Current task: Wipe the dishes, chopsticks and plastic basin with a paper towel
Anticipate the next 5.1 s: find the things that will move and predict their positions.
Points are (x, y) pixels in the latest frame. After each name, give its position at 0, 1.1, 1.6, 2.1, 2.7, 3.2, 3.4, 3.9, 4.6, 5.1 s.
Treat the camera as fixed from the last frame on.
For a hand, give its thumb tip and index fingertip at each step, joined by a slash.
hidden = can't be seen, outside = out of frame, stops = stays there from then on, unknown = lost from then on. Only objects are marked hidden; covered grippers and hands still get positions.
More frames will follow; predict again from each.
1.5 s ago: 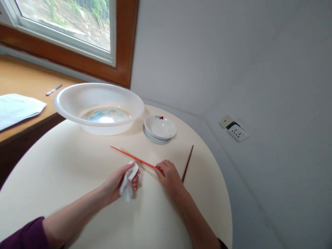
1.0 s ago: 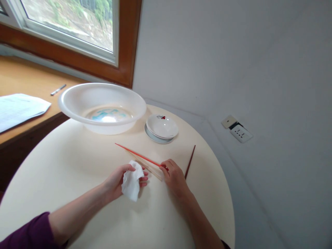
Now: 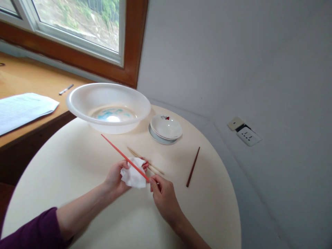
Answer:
white paper towel: (134, 174) (128, 181) (114, 166) (116, 168) (129, 173) (136, 180) (137, 179) (136, 175) (138, 188) (135, 181)
red chopstick: (128, 160) (125, 168) (136, 178) (148, 178) (169, 171) (183, 181) (185, 180) (185, 169) (141, 171) (133, 164)
left hand: (131, 169)/(141, 157) (139, 163)/(124, 170) (124, 150)/(109, 153) (125, 151)/(112, 153) (134, 155)/(139, 156) (137, 179)/(150, 163) (136, 182)/(151, 165) (136, 177)/(148, 164) (150, 177)/(156, 175) (142, 162)/(139, 170)
right hand: (150, 178)/(148, 189) (139, 191)/(138, 205) (157, 191)/(161, 205) (166, 183)/(169, 196) (176, 172)/(174, 171) (160, 174)/(157, 174) (164, 172)/(161, 173) (177, 172)/(170, 179) (149, 182)/(145, 190) (148, 183)/(145, 189)

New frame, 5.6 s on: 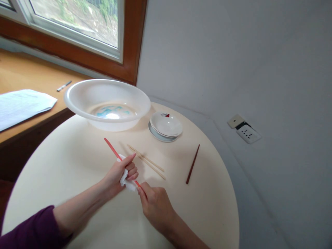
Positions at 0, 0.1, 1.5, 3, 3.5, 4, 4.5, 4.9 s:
white paper towel: (126, 177) (123, 174) (101, 143) (105, 155) (108, 159) (110, 157) (126, 168) (136, 175)
red chopstick: (125, 166) (125, 168) (130, 172) (142, 160) (141, 161) (144, 158) (167, 161) (178, 166)
left hand: (138, 153)/(124, 167) (133, 149)/(121, 162) (115, 139)/(110, 152) (108, 137)/(96, 146) (116, 137)/(107, 149) (124, 140)/(114, 151) (139, 154)/(130, 167) (149, 172)/(138, 183)
right hand: (139, 187)/(138, 194) (139, 187)/(139, 195) (147, 185)/(150, 196) (161, 174)/(158, 175) (161, 173)/(158, 173) (168, 168)/(169, 164) (169, 165)/(166, 164) (162, 168)/(157, 169)

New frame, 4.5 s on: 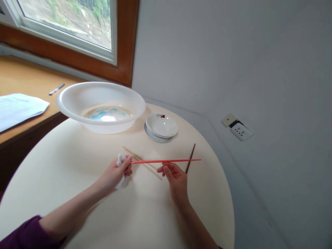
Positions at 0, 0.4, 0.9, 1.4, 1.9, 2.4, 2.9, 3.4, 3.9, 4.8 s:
white paper towel: (121, 170) (132, 177) (133, 182) (133, 182) (133, 184) (133, 185) (133, 185) (132, 183) (126, 173) (128, 174)
red chopstick: (162, 161) (173, 166) (179, 155) (198, 164) (194, 166) (193, 165) (191, 163) stops
left hand: (135, 156)/(126, 168) (145, 173)/(135, 185) (149, 181)/(135, 191) (148, 181)/(133, 191) (148, 186)/(133, 193) (148, 188)/(133, 194) (148, 188)/(133, 194) (147, 183)/(132, 192) (128, 161)/(131, 158) (133, 163)/(138, 164)
right hand: (165, 165)/(162, 165) (157, 168)/(154, 169) (167, 164)/(176, 150) (195, 169)/(202, 160) (192, 170)/(192, 166) (191, 169)/(190, 163) (193, 169)/(188, 161) (187, 165)/(189, 159) (159, 168)/(157, 167) (161, 170)/(160, 172)

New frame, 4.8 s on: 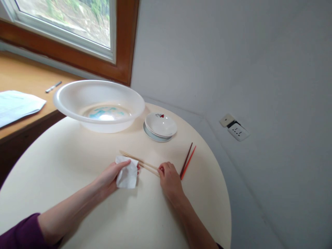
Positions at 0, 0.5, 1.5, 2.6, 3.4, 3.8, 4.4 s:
white paper towel: (127, 174) (127, 174) (124, 181) (120, 177) (109, 166) (95, 152) (113, 161)
light wooden chopstick: (141, 161) (144, 156) (114, 164) (116, 165) (122, 176) (123, 181) (148, 170)
left hand: (132, 163)/(136, 163) (131, 162)/(136, 163) (135, 161)/(122, 174) (131, 158)/(117, 168) (116, 147)/(104, 154) (107, 140)/(96, 148) (116, 155)/(123, 146)
right hand: (160, 170)/(158, 171) (163, 166)/(162, 169) (140, 180)/(137, 184) (134, 183)/(132, 195) (136, 188)/(137, 203) (138, 196)/(142, 213) (161, 174)/(157, 171)

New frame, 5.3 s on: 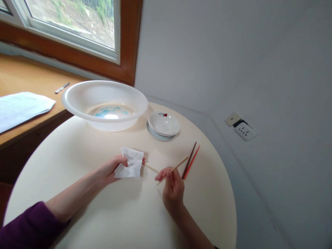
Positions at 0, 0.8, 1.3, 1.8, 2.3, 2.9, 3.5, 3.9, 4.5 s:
white paper towel: (130, 164) (133, 175) (117, 167) (113, 161) (115, 155) (113, 165) (114, 166) (114, 166) (114, 163)
light wooden chopstick: (173, 170) (135, 164) (128, 173) (127, 172) (131, 174) (180, 150) (205, 167) (194, 166) (193, 166)
left hand: (130, 167)/(141, 158) (141, 161)/(140, 169) (126, 149)/(115, 158) (125, 147)/(116, 158) (129, 154)/(124, 166) (122, 150)/(109, 154) (123, 151)/(112, 156) (122, 151)/(110, 155) (120, 148)/(111, 152)
right hand: (168, 171)/(162, 179) (146, 175)/(142, 179) (138, 181)/(139, 191) (140, 184)/(143, 193) (144, 182)/(147, 192) (182, 164)/(175, 162) (208, 161)/(203, 158) (203, 163)/(196, 159) (204, 160)/(202, 158)

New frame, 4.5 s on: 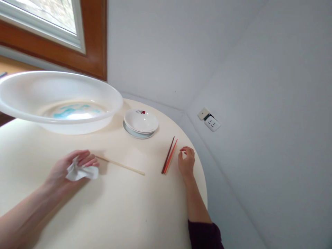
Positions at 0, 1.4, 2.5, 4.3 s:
white paper towel: (81, 171) (87, 162) (102, 178) (66, 157)
light wooden chopstick: (121, 165) (120, 165) (94, 167) (104, 175)
left hand: (90, 152)/(76, 159) (84, 149)/(96, 142) (107, 160)/(106, 169) (89, 149)/(79, 164)
right hand: (181, 153)/(179, 151) (137, 170)/(137, 173) (118, 174)/(119, 174) (127, 176)/(135, 190)

